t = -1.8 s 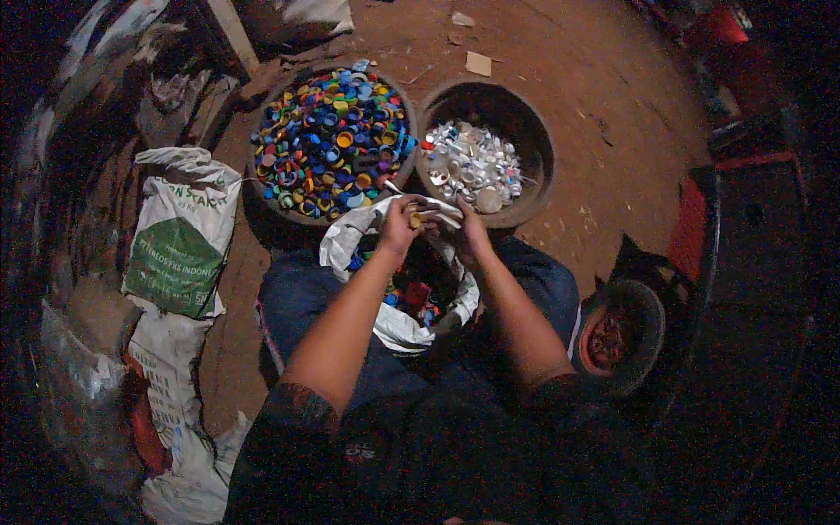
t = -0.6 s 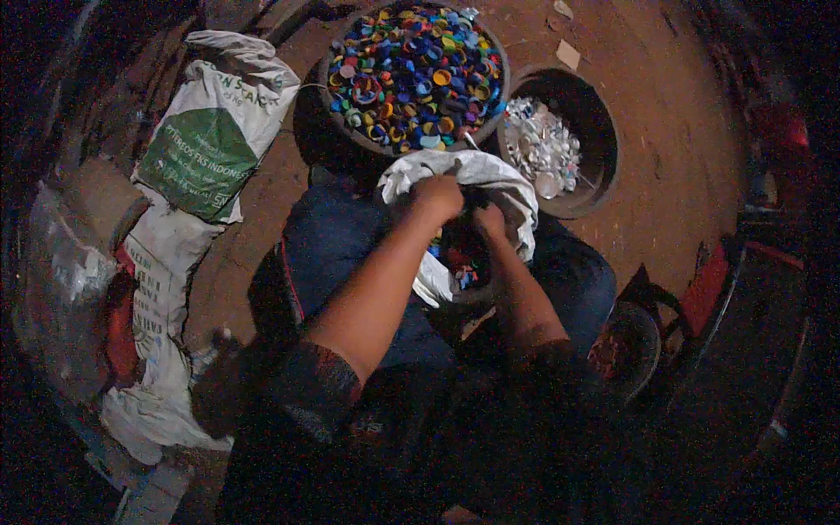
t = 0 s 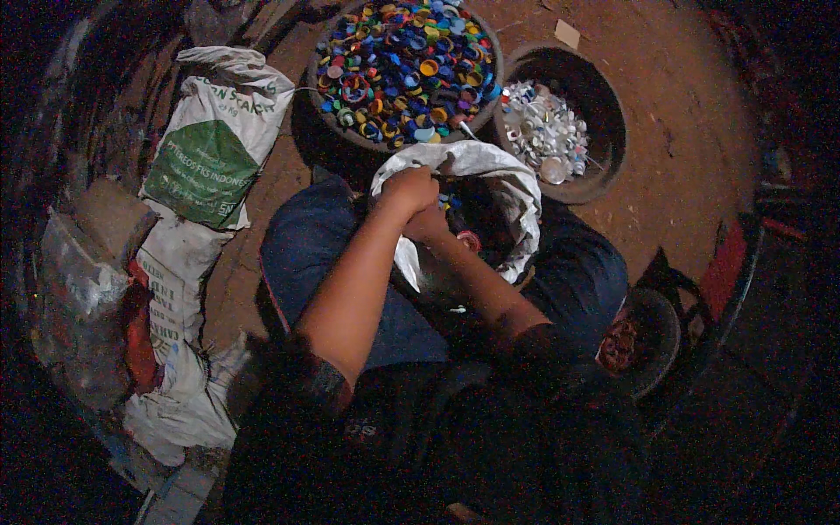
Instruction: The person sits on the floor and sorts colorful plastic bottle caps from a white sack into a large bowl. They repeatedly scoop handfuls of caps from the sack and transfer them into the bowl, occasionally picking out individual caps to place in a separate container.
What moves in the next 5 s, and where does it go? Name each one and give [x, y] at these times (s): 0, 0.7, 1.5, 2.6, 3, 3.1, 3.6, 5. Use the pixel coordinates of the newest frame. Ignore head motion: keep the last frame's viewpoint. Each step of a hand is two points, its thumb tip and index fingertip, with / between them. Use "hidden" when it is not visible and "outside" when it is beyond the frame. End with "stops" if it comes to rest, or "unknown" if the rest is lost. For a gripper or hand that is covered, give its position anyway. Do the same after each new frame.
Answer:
handful of mixed caps with a large yellow cap: hidden hidden [513, 228] [496, 219] [498, 220] [499, 218] [479, 230] [502, 190]
left hand: [432, 181]/[424, 179] [445, 181]/[436, 174] [497, 201]/[495, 195] [482, 206]/[484, 184] [485, 206]/[485, 184] [485, 204]/[485, 182] [500, 162]/[497, 153] [490, 194]/[481, 175]
right hand: [415, 216]/[420, 191] [424, 230]/[424, 206] [521, 214]/[511, 216] [500, 198]/[487, 201] [503, 199]/[488, 199] [507, 198]/[490, 197] [481, 204]/[472, 202] [511, 180]/[500, 167]

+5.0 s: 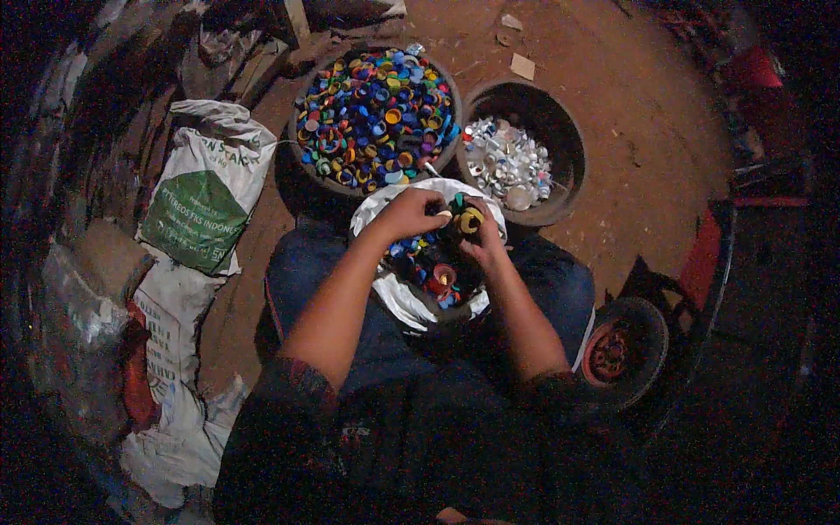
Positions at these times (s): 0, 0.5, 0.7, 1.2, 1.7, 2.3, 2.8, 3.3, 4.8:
handful of mixed caps with a large yellow cap: [466, 218] [451, 238] [436, 244] [434, 230] [437, 250] [395, 73] hidden hidden hidden
white bottle cap: [445, 217] [438, 182] [491, 174] hidden hidden hidden hidden hidden hidden
left hand: [452, 221]/[443, 206] [441, 184]/[435, 180] [480, 166]/[475, 164] [438, 192]/[433, 190] [441, 187]/[428, 177] [395, 139]/[378, 140] [389, 139]/[380, 142] [401, 141]/[393, 143] [411, 211]/[405, 208]
right hand: [472, 207]/[463, 198] [454, 214]/[443, 220] [434, 220]/[425, 231] [436, 210]/[431, 211] [440, 225]/[436, 227] [386, 74]/[399, 59] [371, 83]/[379, 60] [418, 110]/[428, 89] [407, 273]/[389, 248]

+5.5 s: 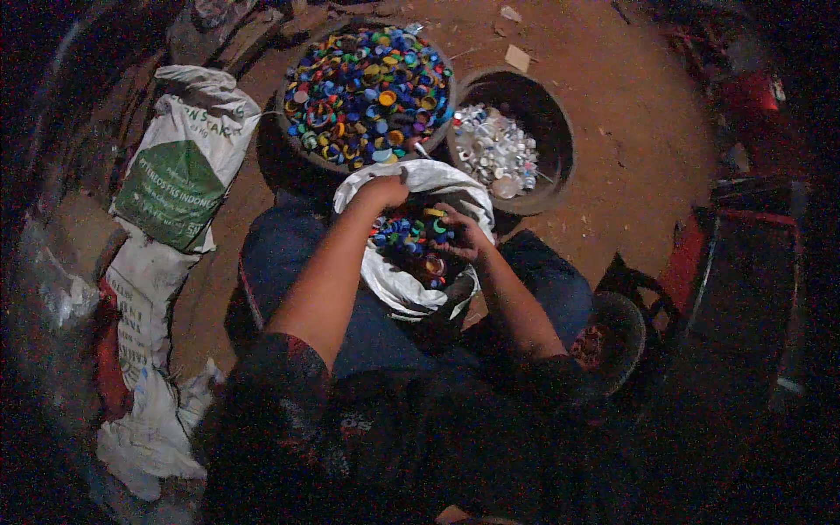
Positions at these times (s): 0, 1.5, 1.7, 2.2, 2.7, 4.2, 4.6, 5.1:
handful of mixed caps with green and yellow caps: [440, 230] [387, 54] hidden hidden hidden hidden hidden hidden
handful of mixed caps with orange and blue caps: hidden hidden hidden hidden hidden [449, 223] [502, 249] [495, 226]
left hand: [401, 189]/[397, 185] [407, 215]/[404, 212] [409, 217]/[406, 215] [409, 207]/[405, 208] [368, 220]/[364, 220] [433, 191]/[431, 195] [469, 226]/[470, 230] [461, 219]/[461, 211]
right hand: [444, 218]/[433, 210] [382, 58]/[389, 41] [401, 58]/[408, 40] [452, 194]/[451, 188] [397, 236]/[404, 222] [452, 217]/[443, 210] [520, 254]/[496, 228] [512, 234]/[498, 210]

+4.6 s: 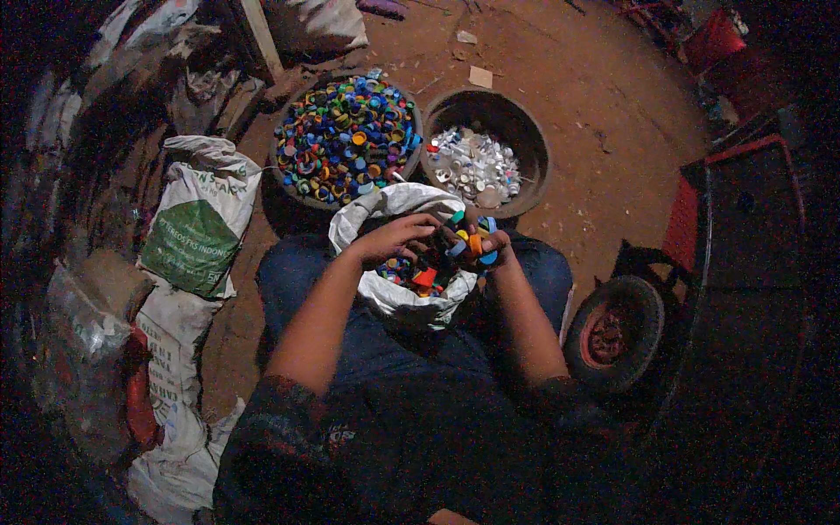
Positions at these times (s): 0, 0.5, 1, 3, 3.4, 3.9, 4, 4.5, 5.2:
handful of mixed caps with orange and blue caps: [470, 241] [457, 222] [442, 217] [353, 96] hidden hidden hidden hidden hidden
left hand: [429, 225]/[437, 231] [425, 221]/[426, 216] [401, 207]/[400, 208] [404, 216]/[399, 213] [400, 200]/[396, 202] [393, 203]/[386, 206] [386, 210]/[381, 210] [376, 237]/[377, 244] [377, 256]/[381, 269]
right hand: [487, 242]/[461, 224] [473, 224]/[458, 208] [446, 205]/[434, 203] [345, 105]/[343, 90] [376, 104]/[379, 96] [450, 200]/[449, 199] [437, 204]/[440, 199] [402, 246]/[403, 240] [382, 251]/[387, 258]

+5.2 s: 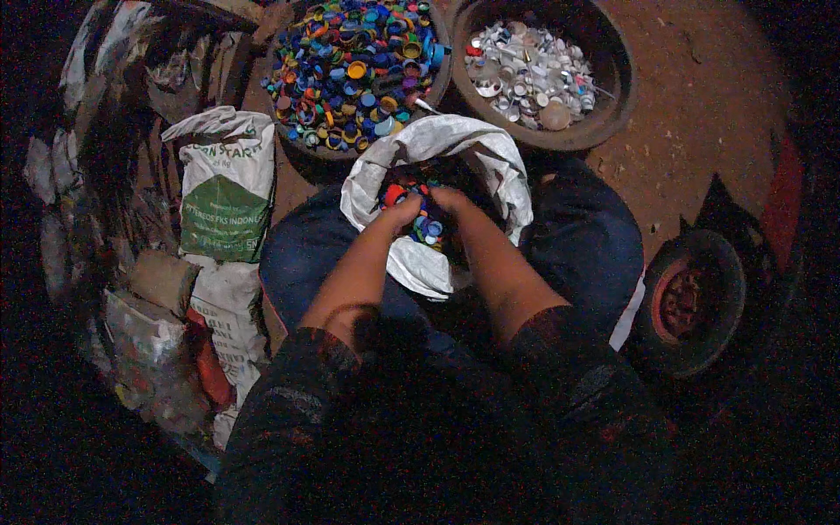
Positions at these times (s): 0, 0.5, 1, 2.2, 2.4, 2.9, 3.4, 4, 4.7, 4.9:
handful of mixed caps with green caps: hidden [441, 202] [474, 194] [485, 188] [486, 185] [462, 176] [443, 151] [458, 131] [441, 85] hidden
handful of mixed caps with blue and yellow caps: hidden hidden [438, 191] [412, 192] [414, 188] [412, 166] [405, 151] [386, 148] stops
left hand: [422, 192]/[429, 204] [422, 183]/[432, 196] [443, 173]/[454, 174] [402, 179]/[418, 180] [403, 177]/[420, 178] [396, 152]/[412, 153] [395, 141]/[407, 140] [370, 136]/[384, 118] [368, 133]/[378, 132] [366, 135]/[378, 131]
right hand: [423, 191]/[433, 194] [439, 184]/[432, 194] [481, 169]/[464, 176] [505, 164]/[472, 163] [512, 163]/[478, 163] [485, 155]/[453, 149] [465, 127]/[436, 123] [466, 109]/[444, 109] [444, 69]/[430, 73] [430, 96]/[412, 94]

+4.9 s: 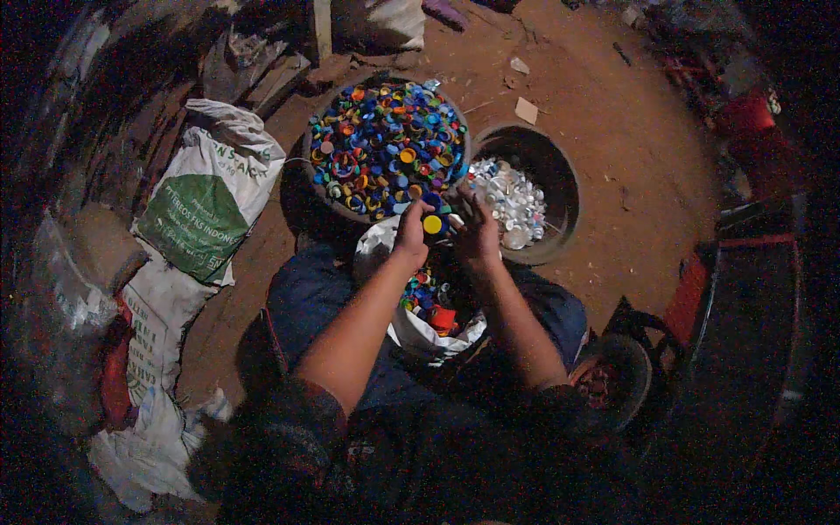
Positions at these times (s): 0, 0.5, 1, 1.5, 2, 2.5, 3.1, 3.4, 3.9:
handful of mixed caps with blue and yellow caps: [434, 219] [464, 229] [445, 210] [431, 108] hidden hidden hidden hidden hidden
left hand: [427, 206]/[434, 207] [437, 207]/[456, 185] [416, 186]/[415, 177] [413, 194]/[413, 191] [410, 193]/[408, 189] [427, 191]/[429, 188] [422, 257]/[416, 261] [405, 279]/[403, 273] [400, 285]/[387, 264]
right hand: [481, 197]/[460, 191] [492, 214]/[474, 197] [469, 198]/[448, 186] [433, 93]/[427, 95] [395, 109]/[403, 97] [515, 202]/[504, 200] [449, 277]/[451, 275] [434, 290]/[435, 281] [427, 280]/[433, 273]

